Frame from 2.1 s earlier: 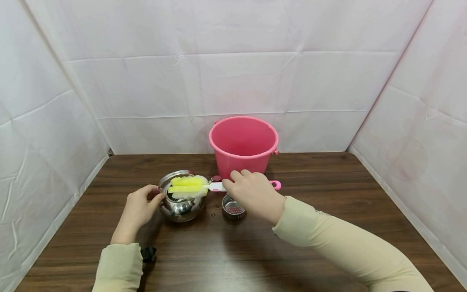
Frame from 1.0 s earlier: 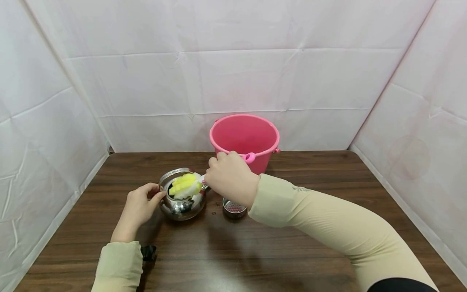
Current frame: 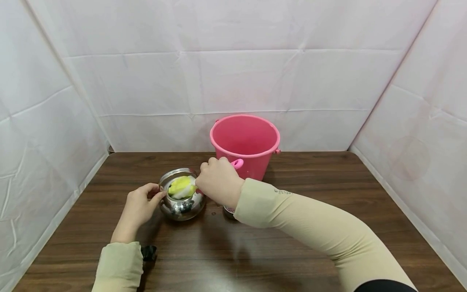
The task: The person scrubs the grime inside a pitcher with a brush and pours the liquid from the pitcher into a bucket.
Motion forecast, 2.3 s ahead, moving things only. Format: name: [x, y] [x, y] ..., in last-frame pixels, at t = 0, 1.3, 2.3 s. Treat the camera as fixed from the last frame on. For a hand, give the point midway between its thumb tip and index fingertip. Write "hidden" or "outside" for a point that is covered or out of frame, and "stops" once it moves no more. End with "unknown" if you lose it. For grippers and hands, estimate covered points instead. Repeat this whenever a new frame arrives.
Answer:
right hand: [215, 186] [224, 181] unknown

